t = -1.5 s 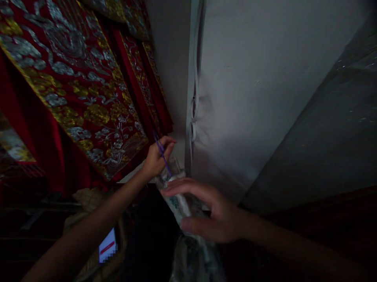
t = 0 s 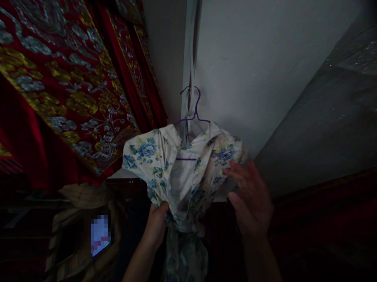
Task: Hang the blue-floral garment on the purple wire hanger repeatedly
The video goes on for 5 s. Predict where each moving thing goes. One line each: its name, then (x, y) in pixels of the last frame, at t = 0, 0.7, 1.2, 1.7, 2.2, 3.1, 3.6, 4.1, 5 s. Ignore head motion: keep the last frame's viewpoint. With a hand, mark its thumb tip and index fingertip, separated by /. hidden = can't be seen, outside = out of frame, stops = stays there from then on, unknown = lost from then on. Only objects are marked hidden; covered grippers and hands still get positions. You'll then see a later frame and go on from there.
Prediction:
white dress with blue flowers: (186, 184) (182, 186) (182, 180) (187, 176) (196, 180) (185, 186) (182, 201) (188, 218) (192, 224)
left hand: (172, 199)/(166, 184) (178, 212)/(172, 197) (184, 218)/(181, 203) (193, 214)/(194, 219) (197, 140)/(200, 138) (138, 132)/(139, 136) unknown
right hand: (225, 190)/(237, 167) (188, 208)/(183, 213) (187, 212)/(188, 223) (208, 127)/(205, 138) (201, 140)/(196, 150) (192, 190)/(193, 201) (179, 225)/(186, 237) (210, 190)/(196, 204) (205, 201)/(201, 204)

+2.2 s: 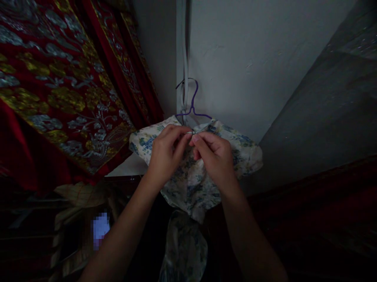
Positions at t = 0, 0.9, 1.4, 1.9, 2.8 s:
white dress with blue flowers: (191, 176) (182, 182) (180, 197) (185, 214) (190, 220)
left hand: (191, 135)/(194, 133) (132, 130)/(134, 134) unknown
right hand: (195, 135)/(191, 146) (189, 186)/(191, 197) (177, 221)/(185, 233) (206, 185)/(193, 200) (202, 196)/(198, 200)

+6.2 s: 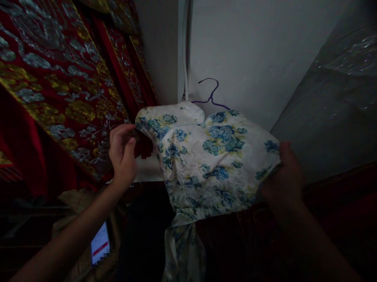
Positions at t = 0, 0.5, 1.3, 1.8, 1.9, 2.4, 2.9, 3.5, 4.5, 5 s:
white dress with blue flowers: (200, 168) (170, 241) (172, 203) (187, 180) (187, 179) (183, 181) (181, 179) (183, 180) (186, 180) (175, 209)
purple wire hanger: (210, 106) (172, 180) (156, 155) (184, 136) (184, 134) (188, 138) stops
left hand: (133, 137)/(133, 128) (175, 187)/(174, 173) (141, 147)/(141, 135) (185, 185)/(188, 182) (186, 189)/(189, 182) (187, 198)/(191, 196) (197, 202)/(189, 197) (192, 141)/(178, 142) (179, 134)/(171, 125) unknown
right hand: (283, 146)/(261, 145) (193, 224)/(188, 218) (216, 138)/(215, 148) (242, 134)/(238, 142) (239, 136)/(236, 142) (230, 155)/(243, 148) (193, 206)/(193, 211) (200, 176)/(200, 163) (256, 186)/(261, 184) (207, 198)/(205, 193)

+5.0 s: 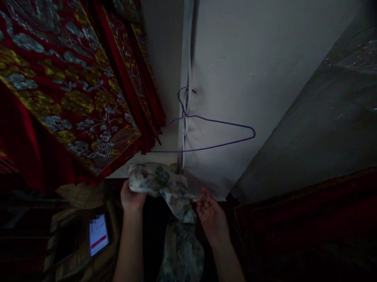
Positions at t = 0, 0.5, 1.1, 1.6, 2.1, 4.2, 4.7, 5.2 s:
white dress with blue flowers: (174, 205) (197, 222) (205, 242) (194, 198) (180, 194) (186, 170) (186, 171) (185, 173)
purple wire hanger: (193, 133) (193, 133) (193, 133) (193, 133) (193, 133) (186, 116) (186, 118) (186, 120)

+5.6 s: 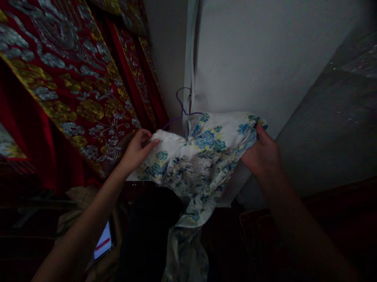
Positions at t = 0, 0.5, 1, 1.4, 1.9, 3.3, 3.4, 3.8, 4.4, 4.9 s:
white dress with blue flowers: (194, 172) (151, 232) (171, 206) (181, 170) (185, 184) (186, 182) (188, 179) (196, 178) (193, 183) (192, 177)
purple wire hanger: (186, 121) (123, 166) (190, 160) (191, 128) (199, 131) stops
left hand: (159, 141)/(154, 138) (141, 137)/(154, 144) (159, 178)/(175, 187) (169, 186)/(167, 175) (164, 212)/(165, 205) (193, 214)/(193, 222) (192, 211)/(191, 219) (189, 177)/(190, 166) (193, 150)/(195, 148) (166, 131)/(167, 130)
right hand: (254, 122)/(232, 117) (186, 196)/(175, 168) (216, 182)/(221, 160) (219, 152)/(225, 128) (197, 194)/(191, 206) (205, 166)/(206, 179) (212, 142)/(213, 156) (204, 151)/(201, 167) (203, 159)/(195, 166) (192, 162)/(193, 171)

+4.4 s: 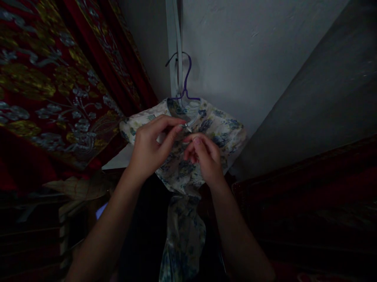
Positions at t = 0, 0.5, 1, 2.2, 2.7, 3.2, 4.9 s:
white dress with blue flowers: (184, 164) (183, 159) (187, 160) (180, 204) (192, 229) (192, 224) (190, 188)
purple wire hanger: (184, 102) (184, 102) (184, 102) (184, 102) (184, 102) (184, 102) (193, 118)
left hand: (180, 127)/(183, 125) (144, 105)/(145, 105) (145, 165)/(146, 162) (225, 237)/(232, 238) (172, 210)/(175, 190) (196, 239)/(216, 224) (128, 159)/(139, 158)
right hand: (194, 137)/(186, 146) (182, 142)/(185, 152) (167, 187)/(172, 196) unknown

